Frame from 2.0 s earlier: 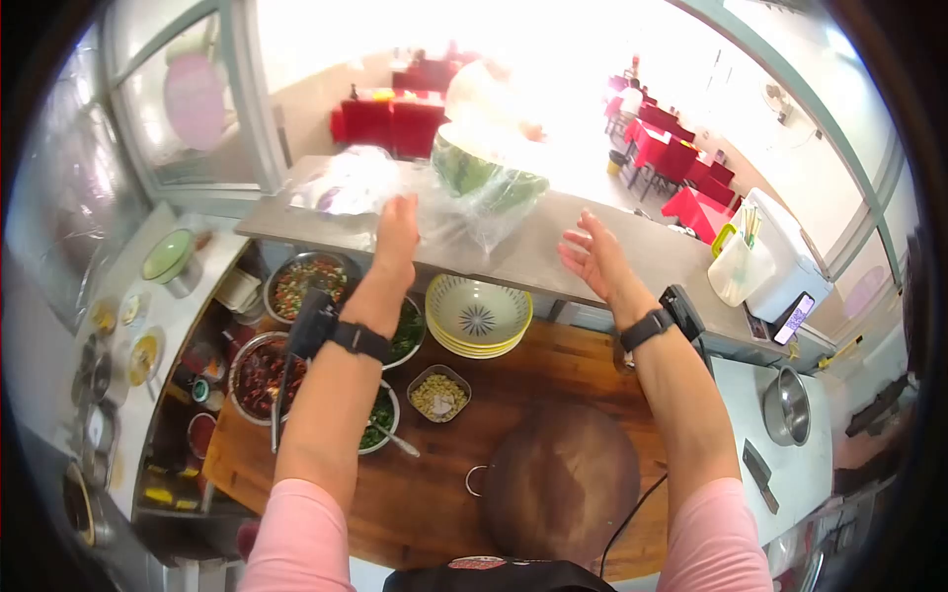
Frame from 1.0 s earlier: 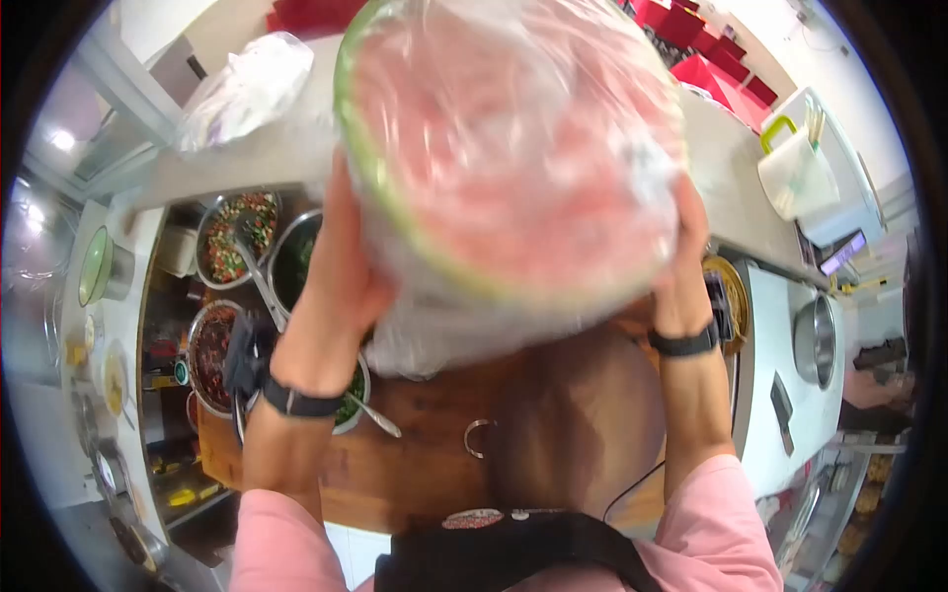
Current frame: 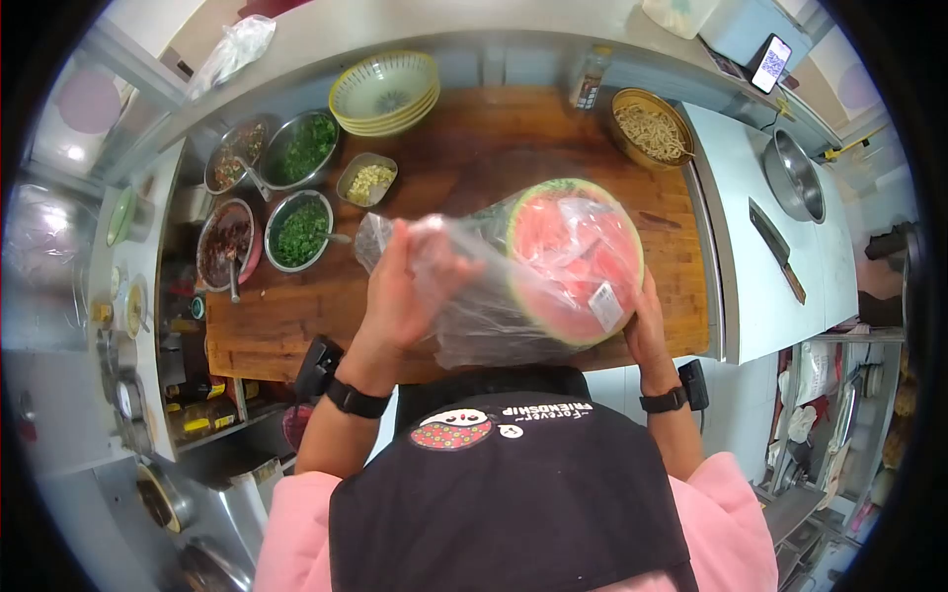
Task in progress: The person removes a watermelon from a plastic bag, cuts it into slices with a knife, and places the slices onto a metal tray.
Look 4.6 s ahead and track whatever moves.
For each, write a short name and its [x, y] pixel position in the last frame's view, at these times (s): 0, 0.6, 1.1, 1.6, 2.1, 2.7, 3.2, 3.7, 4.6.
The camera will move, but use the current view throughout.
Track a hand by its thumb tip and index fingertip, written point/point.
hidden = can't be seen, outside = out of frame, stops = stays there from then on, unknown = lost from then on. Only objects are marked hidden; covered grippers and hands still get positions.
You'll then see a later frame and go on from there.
large watermelon piece: [575, 262] [622, 273] [622, 273] [600, 268] [582, 263] [578, 264] [557, 266] [592, 259] [564, 286]
clear plastic bag: [481, 281] [555, 237] [574, 263] [595, 256] [609, 255] [598, 247] [568, 255] [611, 230] [563, 211]
cling film with price label: [581, 269] [585, 271] [590, 273] [598, 273] [586, 270] [583, 268] [564, 269] [599, 261] [575, 284]
left hand: [413, 229]/[447, 227] [599, 211]/[617, 188] [542, 238]/[570, 188] [545, 221]/[544, 218] [566, 181]/[554, 178] [503, 268]/[520, 223] [494, 280]/[503, 245] [523, 253]/[529, 225] [486, 201]/[480, 199]
right hand: [635, 284]/[631, 260] [536, 308]/[530, 254] [604, 396]/[604, 395] [598, 341]/[624, 318] [608, 338]/[613, 351] [636, 304]/[640, 297] [594, 309]/[609, 290] [644, 269]/[645, 253] [625, 236]/[627, 234]

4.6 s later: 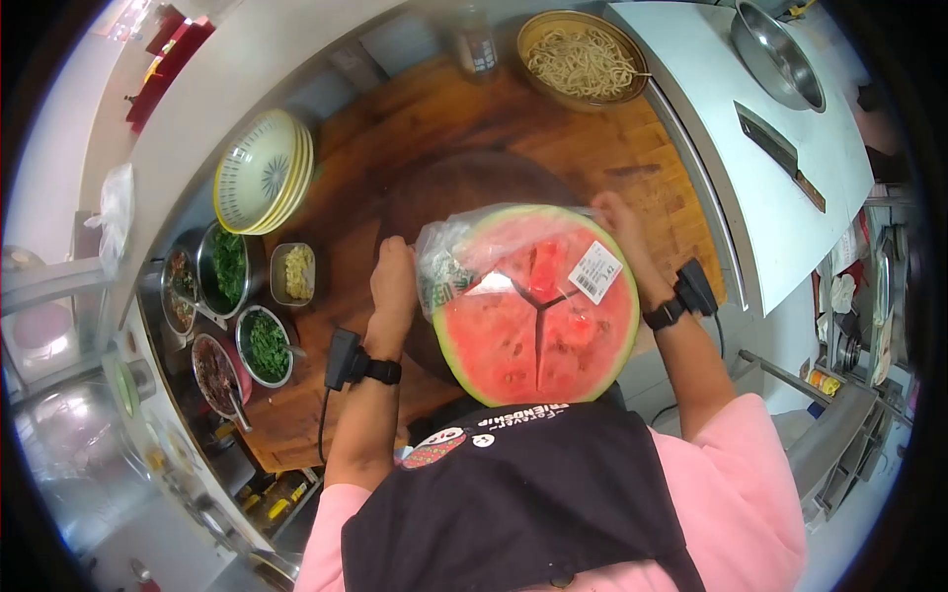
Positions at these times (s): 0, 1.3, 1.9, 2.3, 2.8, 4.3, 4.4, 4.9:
large watermelon piece: [536, 308] [476, 362] [472, 376] [474, 369] [479, 373] [457, 338] [459, 336] [465, 329]
clear plastic bag: [496, 244] [497, 310] [643, 208] [642, 237] stops
cling film with price label: [548, 300] [461, 372] [455, 393] [468, 377] [482, 387] [446, 337] [447, 332] [453, 316]
left hand: [413, 250]/[406, 249] [359, 269]/[407, 249] [386, 290]/[423, 299] [379, 308]/[415, 308] [391, 310]/[426, 311] [378, 270]/[412, 269] [379, 267]/[413, 268] [397, 248]/[427, 255]
right hand: [592, 215]/[594, 209] [568, 256]/[569, 262] [674, 284]/[694, 259] [563, 369]/[552, 335] [562, 342]/[562, 336] [532, 309]/[531, 304] [528, 310]/[527, 298] [521, 296]/[512, 294]

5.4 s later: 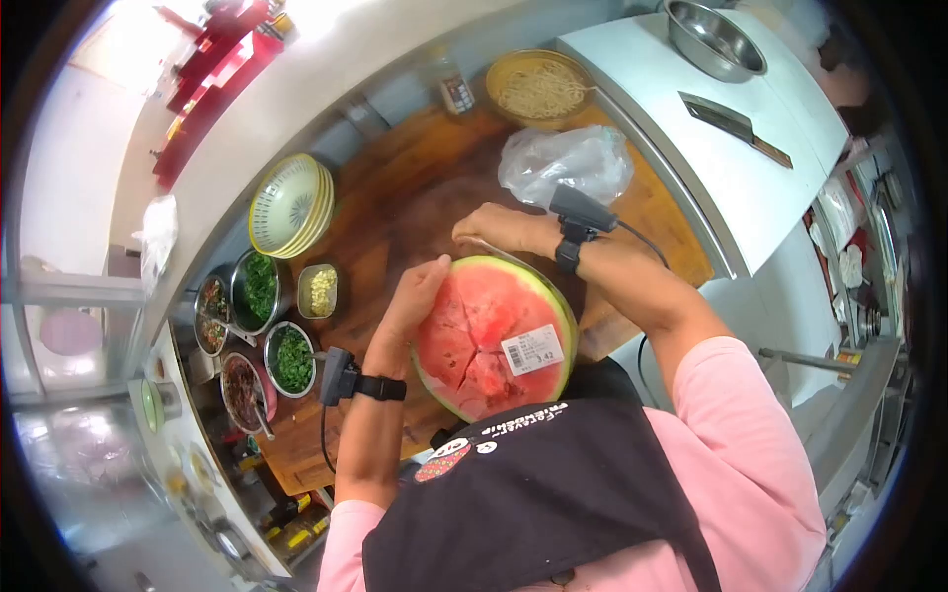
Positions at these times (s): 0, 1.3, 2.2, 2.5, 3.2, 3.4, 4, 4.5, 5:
large watermelon piece: [493, 337] [507, 324] [496, 321] [504, 318] [519, 296] [525, 287] [513, 242] [514, 247] [545, 260]
cling film with price label: [507, 340] [521, 319] [509, 316] [518, 316] [501, 347] [484, 353] [373, 411] [368, 395] [360, 424]
left hand: [443, 258]/[454, 279] [464, 272]/[459, 273] [444, 249]/[431, 238] [496, 243]/[470, 248] [464, 302]/[440, 322] [412, 317]/[410, 349] [297, 449]/[314, 462] [349, 415]/[327, 402] [508, 301]/[467, 276]
right hand: [465, 240]/[464, 239] [514, 255]/[502, 248] [517, 244]/[512, 240] [550, 257]/[552, 253] [554, 356]/[562, 347] [586, 255]/[592, 220] [594, 242]/[588, 215] [605, 249]/[604, 225] [672, 217]/[681, 188]

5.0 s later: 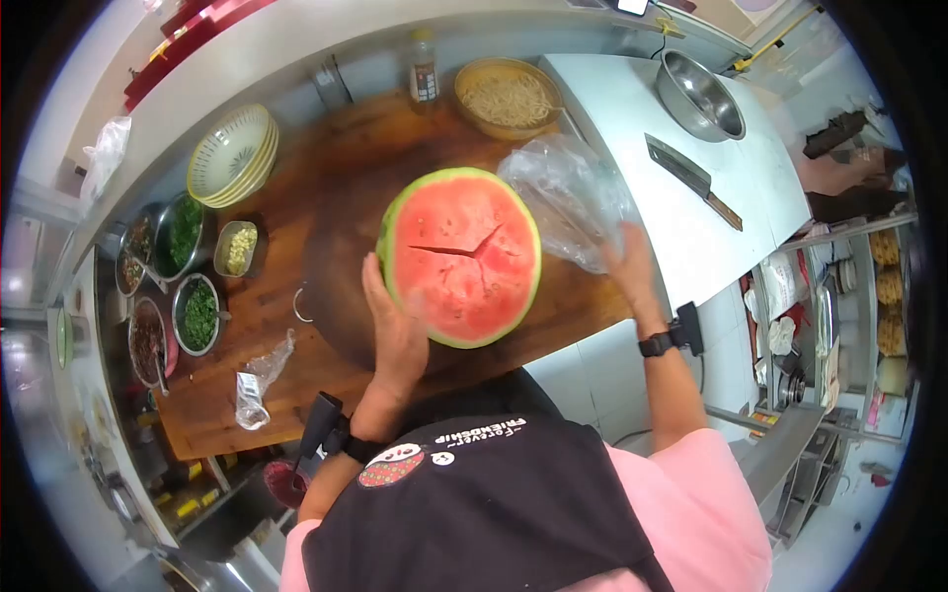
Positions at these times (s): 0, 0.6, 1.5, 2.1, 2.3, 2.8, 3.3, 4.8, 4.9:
large watermelon piece: [461, 258] [421, 237] [436, 251] [432, 240] [432, 238] [432, 238] [432, 235] [427, 286] [432, 294]
kitchen knife with wooden handle: [692, 178] [685, 175] [504, 274] [493, 282] [488, 277] [475, 267] [459, 251] [440, 300] [442, 304]
left hand: [413, 291]/[378, 258] [334, 235]/[355, 232] [346, 222]/[366, 212] [342, 211]/[365, 211] [342, 209]/[365, 212] [345, 212]/[367, 219] [343, 211]/[364, 218] [450, 187]/[446, 200] [446, 192]/[448, 211]
right hand: [605, 248]/[621, 222] [727, 220]/[724, 202] [547, 374]/[558, 338] [537, 374]/[549, 341] [536, 368]/[548, 337] [522, 354]/[533, 332] [512, 327]/[526, 314] [518, 350]/[539, 330] [529, 353]/[548, 330]

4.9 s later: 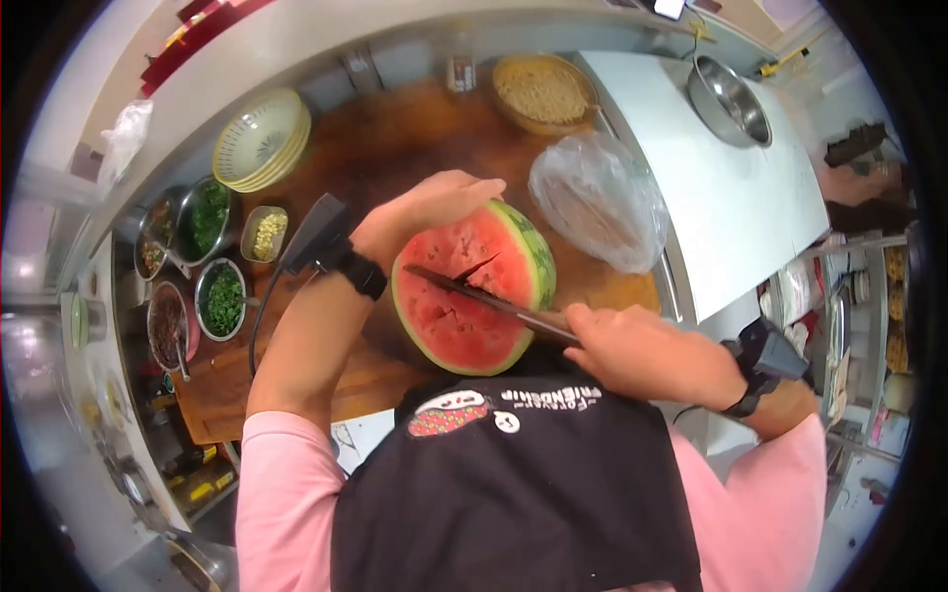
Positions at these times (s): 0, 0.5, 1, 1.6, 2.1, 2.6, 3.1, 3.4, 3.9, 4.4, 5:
large watermelon piece: [474, 289] [477, 290] [478, 285] [465, 283] [444, 277] [431, 268] [447, 293] [449, 303] [427, 311] [402, 312] [400, 307]
kitchen knife with wooden handle: [493, 302] [536, 310] [551, 310] [547, 284] [496, 267] [500, 288] [509, 303] [501, 289] [475, 277] [484, 255] [441, 284]
watermelon quarter: hidden hidden hidden hidden hidden hidden [468, 226] [468, 226] [482, 215] [576, 213] [576, 213]
left hand: [493, 189]/[491, 207] [474, 195]/[488, 212] [473, 194]/[489, 212] [447, 189]/[463, 201] [478, 229]/[452, 192] [468, 214]/[446, 171] [465, 280]/[419, 245] [469, 296]/[438, 271] [407, 325]/[379, 297] [348, 353]/[336, 335] [394, 337]/[341, 330]
right hand: [575, 352]/[593, 330] [649, 360]/[664, 337] [612, 336]/[629, 314] [574, 294]/[583, 275] [541, 295]/[555, 275] [537, 315]/[550, 300] [541, 336]/[554, 323] [568, 328]/[580, 314] [537, 330]/[549, 315] [541, 321]/[547, 298] [505, 348]/[510, 321]

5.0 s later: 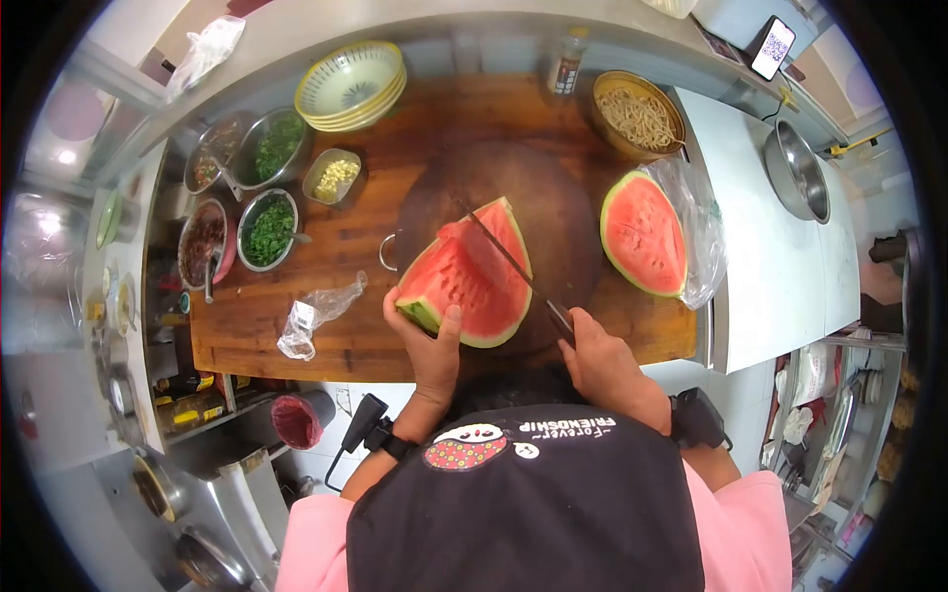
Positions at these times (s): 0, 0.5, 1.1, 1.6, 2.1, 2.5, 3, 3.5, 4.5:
large watermelon piece: [468, 278] [460, 272] [444, 296] [449, 297] [442, 293] [435, 300] [434, 304] [430, 311] [423, 308]
kitchen knife with wooden handle: [515, 266] [506, 255] [503, 241] [501, 279] [494, 277] [475, 267] [487, 260] [470, 302] [462, 287]
left hand: [455, 307]/[399, 287] [446, 305]/[395, 283] [407, 328]/[377, 286] [421, 331]/[383, 289] [425, 332]/[388, 289] [424, 337]/[383, 296] [366, 306]/[380, 287] stops
right hand: [562, 346]/[573, 320] [553, 313]/[568, 306] [548, 306]/[562, 291] [555, 353]/[572, 339] [541, 340]/[559, 330] [513, 316]/[530, 307] [542, 344]/[562, 327] [528, 377]/[550, 363] [496, 339]/[515, 330]

